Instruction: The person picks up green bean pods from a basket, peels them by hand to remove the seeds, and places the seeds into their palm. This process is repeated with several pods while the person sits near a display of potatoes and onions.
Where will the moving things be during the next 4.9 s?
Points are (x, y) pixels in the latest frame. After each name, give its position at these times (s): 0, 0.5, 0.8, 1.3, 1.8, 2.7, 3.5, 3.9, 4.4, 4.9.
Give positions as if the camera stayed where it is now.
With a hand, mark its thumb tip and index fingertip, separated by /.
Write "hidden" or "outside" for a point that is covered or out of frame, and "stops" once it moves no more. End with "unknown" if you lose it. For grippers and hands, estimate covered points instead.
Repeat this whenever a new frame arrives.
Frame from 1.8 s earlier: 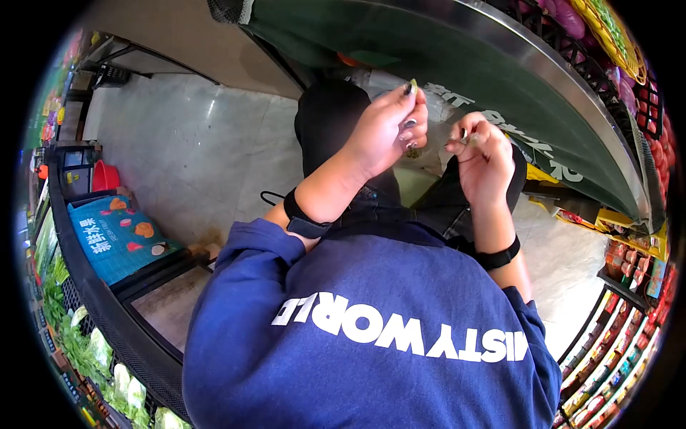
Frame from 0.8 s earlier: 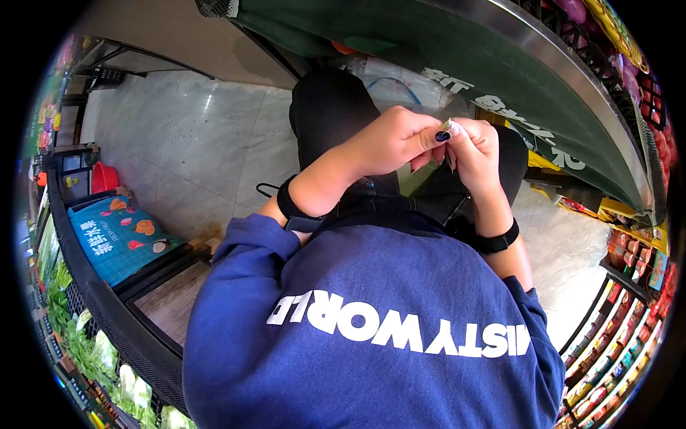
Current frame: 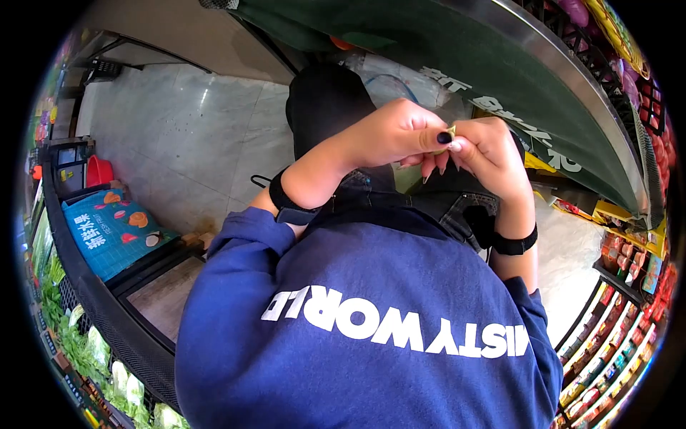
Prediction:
green bean pod: (451, 133) (444, 145) (442, 136) (462, 120) (453, 138) (450, 125) (454, 121) (456, 119) (451, 118) (443, 120)
left hand: (455, 135)/(439, 163) (449, 124)/(449, 161) (445, 109)/(449, 137) (425, 95)/(434, 96) (452, 146)/(451, 131) (451, 97)/(458, 91) (462, 122)/(467, 115) (438, 100)/(440, 88) (438, 114)/(447, 106) (438, 103)/(433, 99)
right hand: (447, 135)/(448, 147) (448, 142)/(460, 152) (444, 141)/(470, 154) (481, 118)/(473, 140) (462, 102)/(456, 113) (460, 104)/(454, 114) (470, 102)/(458, 100) (479, 107)/(469, 105) (471, 100)/(458, 96) (453, 102)/(446, 118)

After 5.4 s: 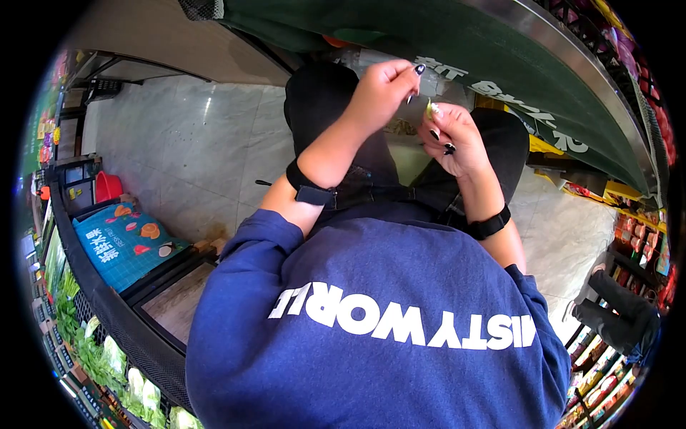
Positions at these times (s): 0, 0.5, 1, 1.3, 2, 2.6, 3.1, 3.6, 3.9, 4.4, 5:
green bean pod: (430, 109) (446, 107) (442, 113) (446, 113) (455, 115) hidden hidden hidden hidden hidden hidden
left hand: (419, 71)/(419, 88) (442, 110)/(438, 96) (442, 121)/(431, 108) (446, 124)/(435, 118) (452, 124)/(442, 118) (407, 91)/(409, 85) unknown
right hand: (438, 104)/(439, 130) (458, 96)/(461, 121) (451, 98)/(443, 119) (444, 101)/(435, 123) (465, 94)/(455, 114) (434, 90)/(433, 87) (482, 95)/(475, 87) (524, 112)/(522, 83) (522, 107)/(517, 84) (504, 88)/(493, 89) (462, 70)/(463, 77)

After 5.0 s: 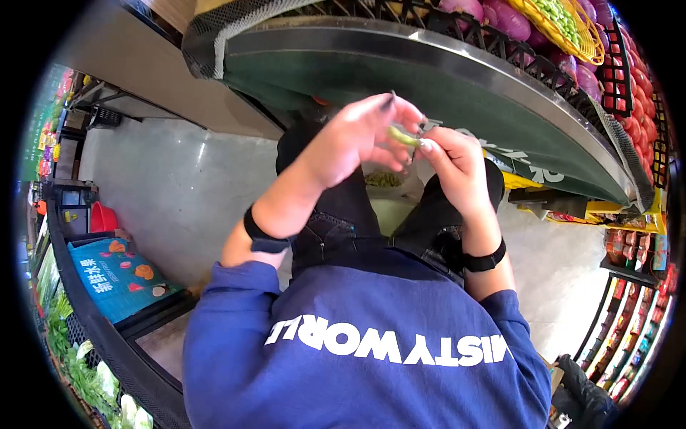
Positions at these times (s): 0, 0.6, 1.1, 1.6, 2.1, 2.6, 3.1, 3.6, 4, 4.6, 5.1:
green bean pod: (404, 136) (415, 162) (407, 180) (399, 199) (362, 135) (373, 149) (380, 158) (392, 172) (386, 160) (378, 160) (389, 158)
left hand: (393, 99)/(418, 117) (406, 168)/(407, 161) (391, 188)/(387, 181) (404, 180)/(415, 194) (358, 127)/(377, 129) (360, 150)/(373, 157) (381, 157)/(387, 175) (395, 161)/(402, 182) (382, 144)/(400, 157) (368, 128)/(387, 132) (372, 124)/(390, 129)
right hand: (419, 140)/(421, 144) (420, 158)/(431, 177) (411, 191)/(424, 203) (415, 187)/(432, 193) (395, 175)/(408, 178) (382, 143)/(388, 150) (382, 154)/(389, 168) (400, 155)/(401, 173) (398, 162)/(407, 172) (384, 172)/(394, 175) (404, 142)/(394, 154)

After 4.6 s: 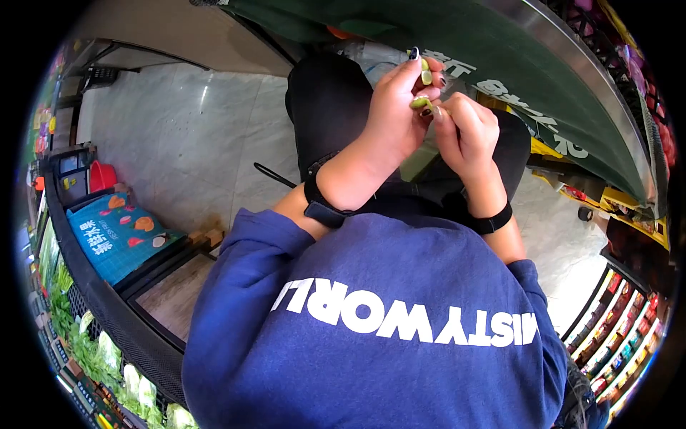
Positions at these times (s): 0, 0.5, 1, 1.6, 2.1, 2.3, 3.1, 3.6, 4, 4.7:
green bean pod: (422, 92) (435, 92) (471, 100) (470, 109) (469, 113) (468, 112) (463, 106) (467, 104) (456, 117) (450, 84)
shelled green beans: hidden hidden hidden hidden hidden (467, 123) (457, 120) (455, 128) (435, 135) (447, 112)
left hand: (412, 54)/(435, 63) (417, 51)/(438, 60) (461, 108)/(472, 89) (455, 113)/(467, 101) (454, 112)/(472, 98) (455, 112)/(467, 105) (445, 92)/(459, 80) (450, 99)/(473, 84) (442, 111)/(460, 103) (439, 83)/(448, 67)
right hand: (431, 108)/(443, 113) (455, 77)/(442, 89) (471, 77)/(464, 82) (468, 86)/(461, 86) (473, 86)/(468, 90) (469, 87)/(464, 91) (470, 88)/(465, 85) (474, 82)/(464, 78) (447, 95)/(441, 94) (462, 91)/(451, 87)

